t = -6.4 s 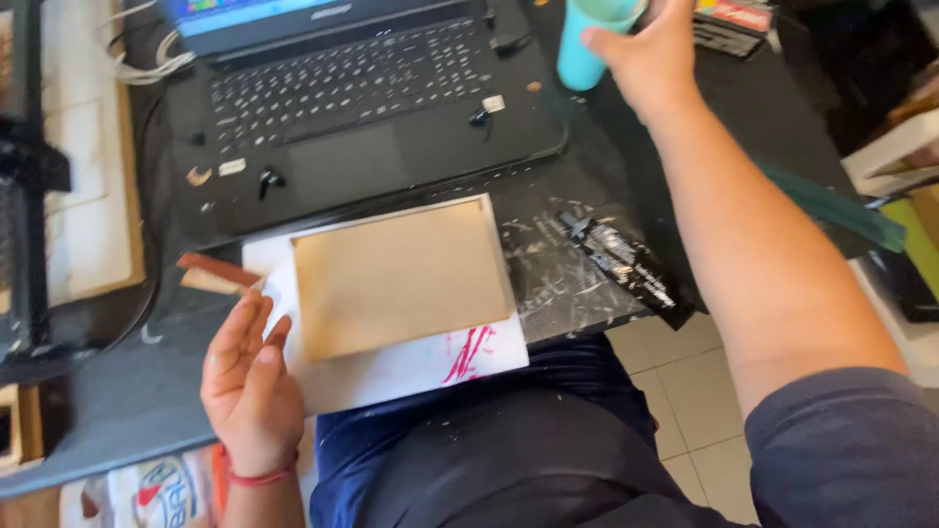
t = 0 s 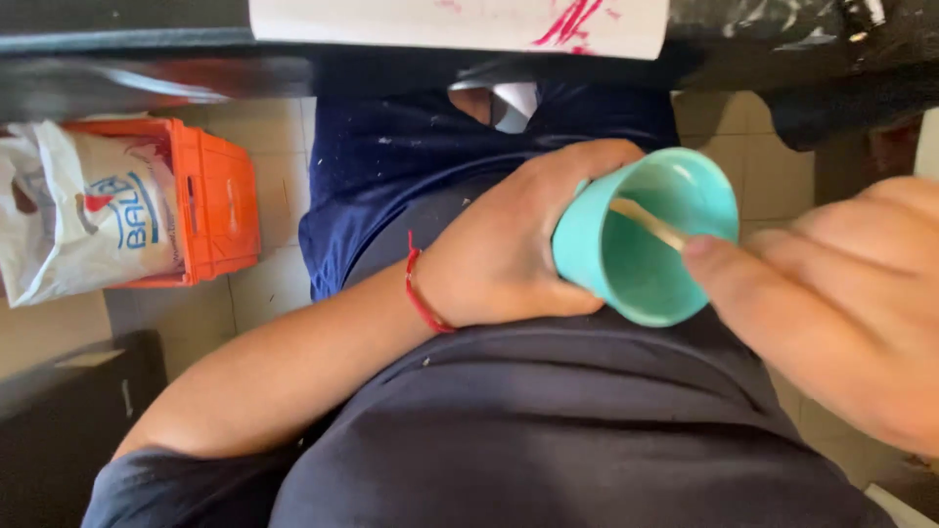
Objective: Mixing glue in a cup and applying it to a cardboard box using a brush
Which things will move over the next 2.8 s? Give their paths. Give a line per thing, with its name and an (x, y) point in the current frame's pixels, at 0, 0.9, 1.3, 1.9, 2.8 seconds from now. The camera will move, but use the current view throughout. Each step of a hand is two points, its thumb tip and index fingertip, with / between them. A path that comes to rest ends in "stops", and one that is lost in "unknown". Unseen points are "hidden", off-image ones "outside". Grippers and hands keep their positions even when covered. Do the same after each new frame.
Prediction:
turquoise plastic cup: (648, 236) (644, 271) (617, 254) (630, 246) (621, 274)
wooden-handled paintbrush: (660, 229) (654, 260) (634, 240) (664, 243) (612, 258)
left hand: (621, 287)/(652, 181) (652, 316)/(667, 214) (601, 322)/(625, 177) (596, 320)/(641, 178) (608, 336)/(643, 208)
right hand: (744, 296)/(696, 238) (654, 295)/(670, 237) (708, 246)/(738, 233) (732, 295)/(713, 238) (675, 279)/(635, 247)

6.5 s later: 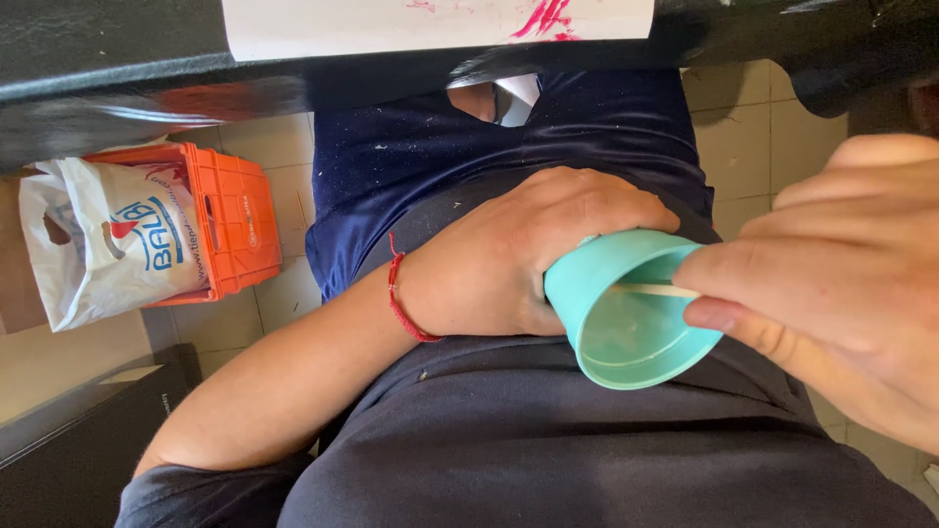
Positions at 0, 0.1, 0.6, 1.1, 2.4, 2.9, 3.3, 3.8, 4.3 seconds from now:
turquoise plastic cup: (634, 307) (631, 306) (640, 305) (642, 302) (633, 297) (596, 280) (610, 282) (605, 291) (594, 282)
wooden-handled paintbrush: (663, 290) (663, 291) (707, 291) (716, 297) hidden hidden hidden hidden hidden
left hand: (645, 320)/(674, 231) (645, 320)/(670, 230) (642, 328)/(671, 229) (646, 325)/(675, 226) (644, 331)/(674, 222) (636, 320)/(658, 225) (628, 333)/(659, 207) (617, 336)/(653, 245) (618, 341)/(650, 245)
right hand: (687, 304)/(680, 283) (698, 303)/(675, 285) (771, 289)/(710, 266) (787, 300)/(729, 275) unknown

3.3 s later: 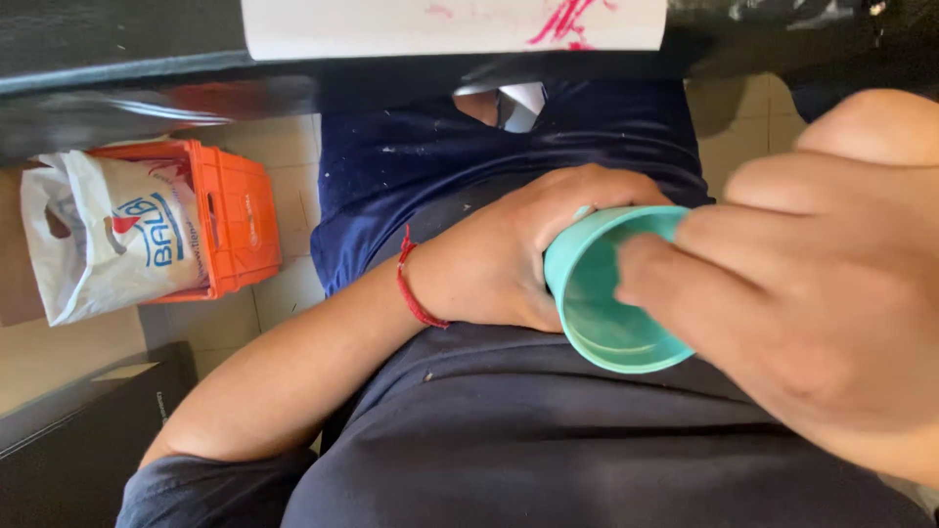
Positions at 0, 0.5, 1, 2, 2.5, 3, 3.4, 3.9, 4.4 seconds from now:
turquoise plastic cup: (616, 287) (611, 296) (600, 287) (625, 297) (621, 300) (568, 258) (600, 269) (622, 283) (651, 291)
left hand: (632, 338)/(665, 216) (621, 340)/(659, 253) (623, 345)/(655, 253) (626, 342)/(665, 230) (627, 336)/(649, 254) (626, 329)/(641, 270) (660, 329)/(685, 248) (636, 335)/(664, 218) (668, 337)/(693, 237)

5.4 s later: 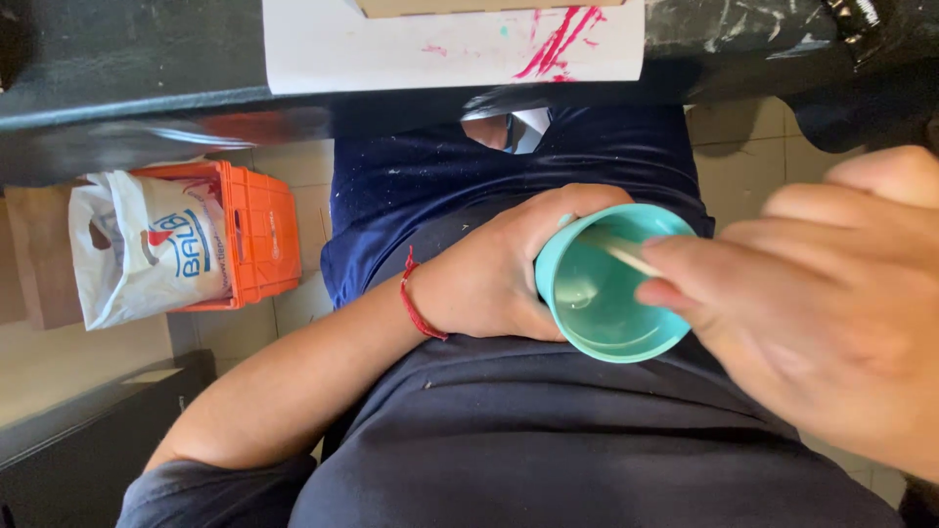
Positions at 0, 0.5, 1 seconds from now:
wooden-handled paintbrush: (631, 258) (712, 242) (649, 278)
left hand: (608, 341)/(632, 217) (594, 325)/(626, 197) (618, 335)/(645, 226)
right hand: (645, 280)/(655, 254) (765, 239)/(741, 197) (628, 290)/(638, 259)

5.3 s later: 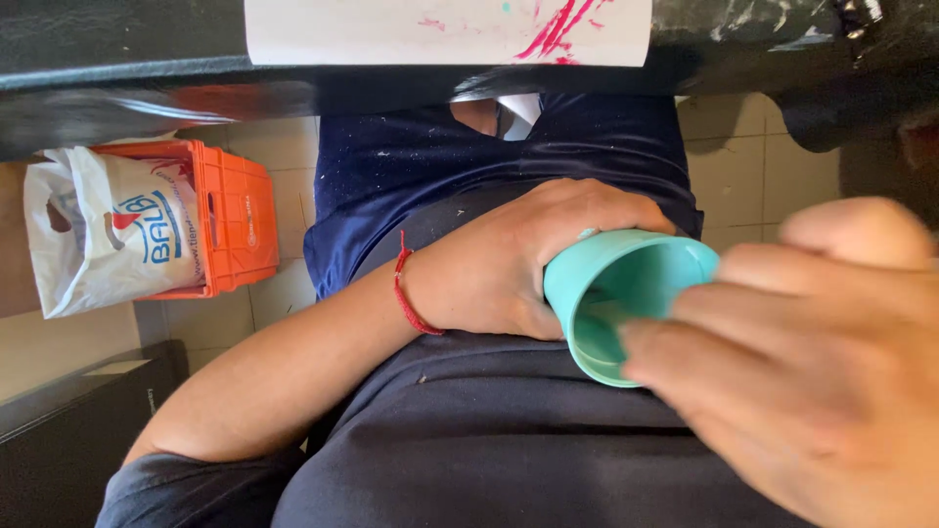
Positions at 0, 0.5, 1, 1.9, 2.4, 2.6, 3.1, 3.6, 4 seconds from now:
turquoise plastic cup: (624, 298) (619, 303) (633, 304) (637, 276) (633, 280) (626, 270) (635, 287) (626, 300) (624, 301)
wooden-handled paintbrush: hidden hidden (658, 274) (676, 290) (643, 311) (644, 295) (642, 297) (628, 281) (620, 284)
left hand: (642, 351)/(680, 251) (630, 344)/(676, 240) (632, 347)/(674, 245) (615, 336)/(649, 209) (612, 339)/(647, 209) (607, 337)/(638, 204) (624, 350)/(656, 235) (627, 354)/(654, 251) (627, 346)/(659, 251)

